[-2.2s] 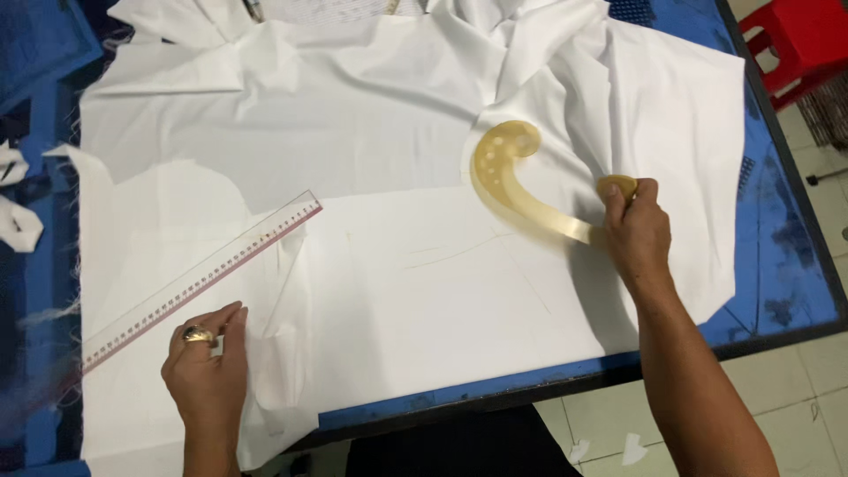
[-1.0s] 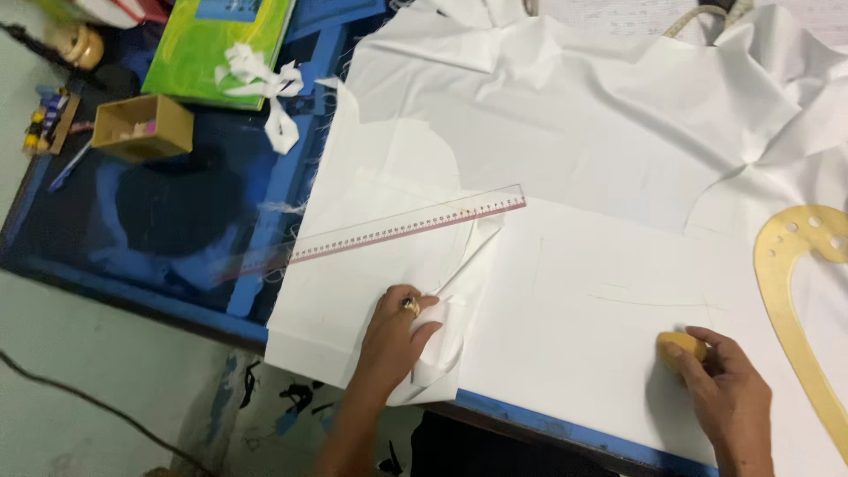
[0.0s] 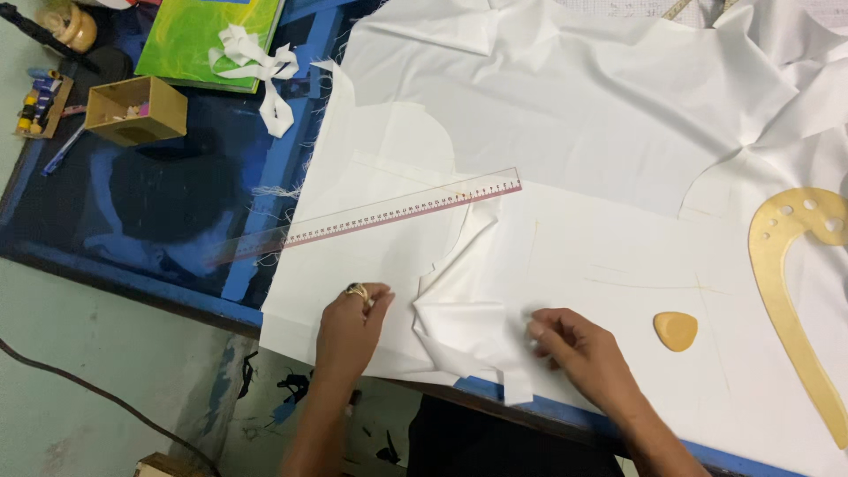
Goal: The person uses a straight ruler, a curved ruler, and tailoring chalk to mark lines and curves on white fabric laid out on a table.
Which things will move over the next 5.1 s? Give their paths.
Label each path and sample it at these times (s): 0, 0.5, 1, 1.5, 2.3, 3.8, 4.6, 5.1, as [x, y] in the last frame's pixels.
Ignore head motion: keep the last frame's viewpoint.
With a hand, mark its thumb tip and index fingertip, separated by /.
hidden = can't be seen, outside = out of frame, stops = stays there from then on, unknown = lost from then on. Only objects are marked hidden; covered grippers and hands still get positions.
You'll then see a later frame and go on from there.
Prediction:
clear straight ruler with red scale: [368, 216] [368, 216] [368, 216] [368, 216] [368, 216] [726, 374] [584, 412] [587, 411]
cut white fabric piece: [395, 272] [385, 276] [399, 260] [404, 260] [414, 249] stops
left hand: [392, 296]/[391, 294] [408, 253]/[388, 218] [415, 248]/[391, 210] [496, 262]/[478, 243] [507, 230]/[507, 216] [580, 372]/[600, 340] [568, 291]/[574, 260] [569, 288]/[574, 260]
right hand: [535, 326]/[527, 326] [447, 370]/[453, 342] [594, 330]/[575, 358] [557, 324]/[576, 322] [641, 355]/[640, 362] [696, 461]/[752, 451] [585, 474]/[618, 445] [588, 472]/[621, 442]

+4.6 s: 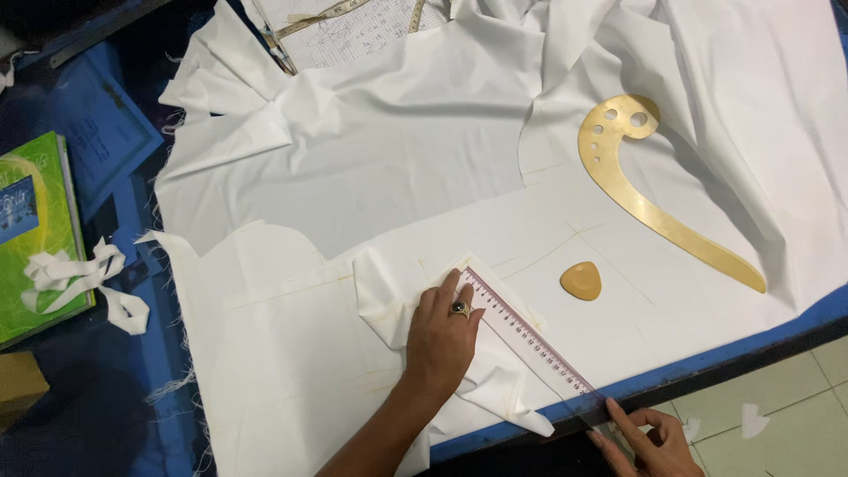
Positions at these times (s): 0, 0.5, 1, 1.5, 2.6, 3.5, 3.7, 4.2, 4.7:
clear straight ruler with red scale: [572, 386] [574, 383] [572, 385] [572, 385] [574, 385] [547, 370] [585, 359] [697, 353] [690, 353]
yellow tailor's chalk: [580, 281] [580, 281] [580, 281] [580, 281] [580, 281] [579, 284] [625, 319] [789, 406] [778, 404]
left hand: [480, 311]/[466, 283] [480, 307]/[467, 283] [480, 307]/[468, 283] [480, 307]/[468, 285] [484, 306]/[470, 284] [460, 280]/[452, 278] [504, 274]/[496, 273] [602, 274]/[579, 247] [593, 276]/[575, 254]
right hand: [604, 446]/[612, 402] [605, 443]/[611, 398] [600, 433]/[611, 398] [601, 436]/[612, 392] [603, 433]/[620, 394] [584, 300]/[599, 268] [633, 327]/[640, 326] [804, 400]/[793, 401] [790, 395]/[777, 398]

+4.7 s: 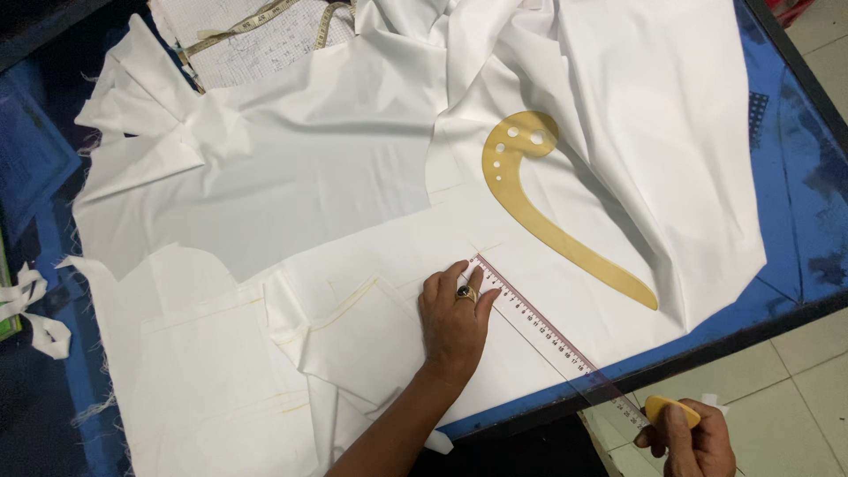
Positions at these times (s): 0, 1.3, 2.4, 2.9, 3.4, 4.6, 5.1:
yellow curved ruler: [525, 213] [525, 213] [525, 213] [525, 213] [525, 213] [494, 372] [559, 393]
clear straight ruler with red scale: [579, 367] [591, 393] [449, 379] [263, 369] [256, 354] stops
yellow tailor's chalk: [672, 412] [563, 319] [619, 373] [467, 301] hidden hidden hidden
left hand: [495, 291]/[477, 270] [541, 350]/[513, 302] [498, 430]/[504, 384] [267, 404]/[231, 383] [294, 418]/[276, 405] [531, 452]/[485, 426] [608, 444]/[560, 431]
right hand: [674, 406]/[667, 407] [569, 322]/[551, 314] [625, 373]/[618, 369] [466, 277]/[463, 288] unknown

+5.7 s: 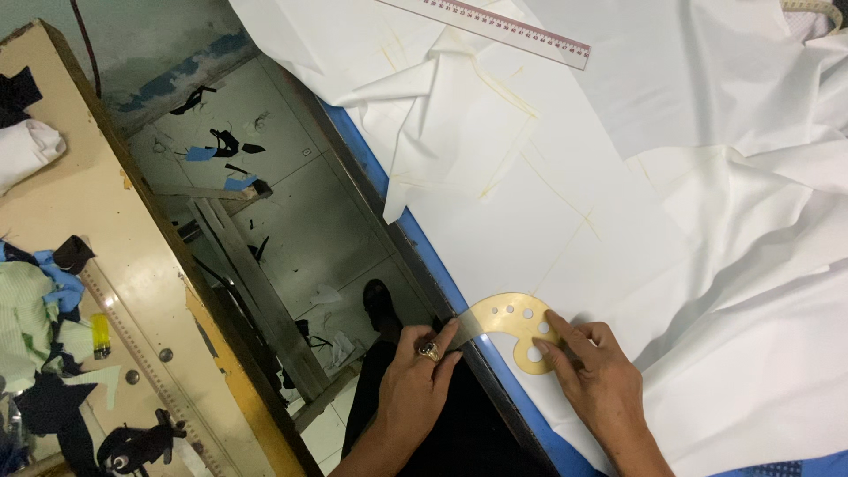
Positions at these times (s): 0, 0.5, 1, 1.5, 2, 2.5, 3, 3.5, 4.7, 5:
yellow curved ruler: [464, 326] [457, 329] [453, 333] [452, 338] [452, 340] [447, 344] [446, 347] [436, 354] outside outside
yellow tailor's chalk: hidden hidden hidden hidden [552, 290] [548, 292] [504, 290] [521, 265] [417, 165] [393, 142]
left hand: [456, 356]/[454, 320] [458, 353]/[457, 322] [530, 369]/[520, 329] [536, 364]/[518, 319] [521, 366]/[541, 326] [523, 360]/[530, 322] [526, 354]/[529, 316] [530, 355]/[526, 316] [303, 13]/outside outside
right hand: [544, 348]/[550, 316] [547, 345]/[552, 315] [547, 347]/[554, 315] [576, 329]/[573, 308] [550, 296]/[549, 272] [549, 299]/[545, 278] [510, 296]/[496, 282] [522, 269]/[523, 258] unknown

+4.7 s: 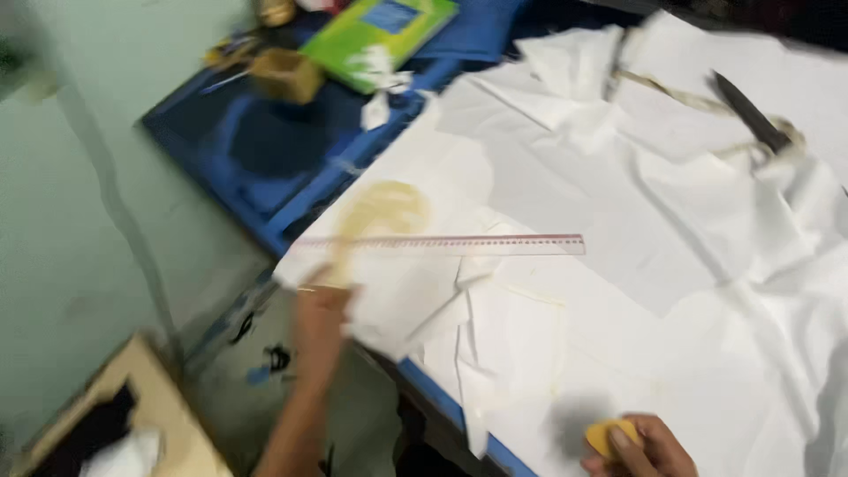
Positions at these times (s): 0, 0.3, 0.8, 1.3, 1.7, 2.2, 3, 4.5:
yellow curved ruler: [347, 238] [253, 176] [271, 162] [276, 121] [276, 121] [276, 121] [276, 121] [291, 154]
clear straight ruler with red scale: [437, 245] [437, 245] [437, 245] [425, 240] [431, 239] [388, 164] [372, 176] [381, 169]
yellow tailor's chalk: [489, 380] [461, 367] [470, 357] [564, 350] [561, 348] [557, 350] [419, 291] [420, 278]
cut white fabric piece: [417, 265] [417, 265] [417, 265] [417, 265] [417, 265] [430, 269] [407, 244] [400, 227]
left hand: [356, 294]/[339, 272] [260, 200]/[247, 195] [267, 183]/[250, 174] [416, 252]/[417, 230] [424, 252]/[420, 237] [370, 190]/[375, 175] [362, 193]/[364, 176] [283, 169]/[278, 168]

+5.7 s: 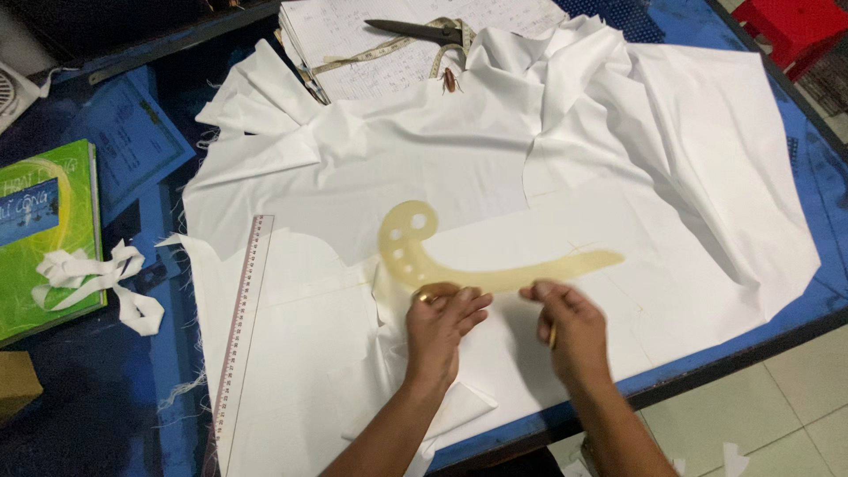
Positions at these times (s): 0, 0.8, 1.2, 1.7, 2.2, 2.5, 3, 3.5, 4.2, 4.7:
yellow curved ruler: [457, 281] [497, 258] [499, 258] [508, 258] [512, 262] [505, 265] [495, 267] stops
yellow tailor's chalk: [553, 335] [591, 272] [590, 275] hidden hidden hidden hidden hidden hidden hidden
left hand: [468, 291]/[453, 289] [470, 315]/[454, 282] [475, 318]/[461, 284] [476, 320]/[465, 285] [475, 319]/[465, 286] [475, 321]/[463, 286] [474, 322]/[462, 286] [473, 321]/[459, 285] [472, 316]/[460, 287] [457, 266]/[454, 260]
right hand: [541, 285]/[532, 284] [569, 241]/[571, 248] [569, 241]/[574, 254] [529, 281]/[540, 263] stops

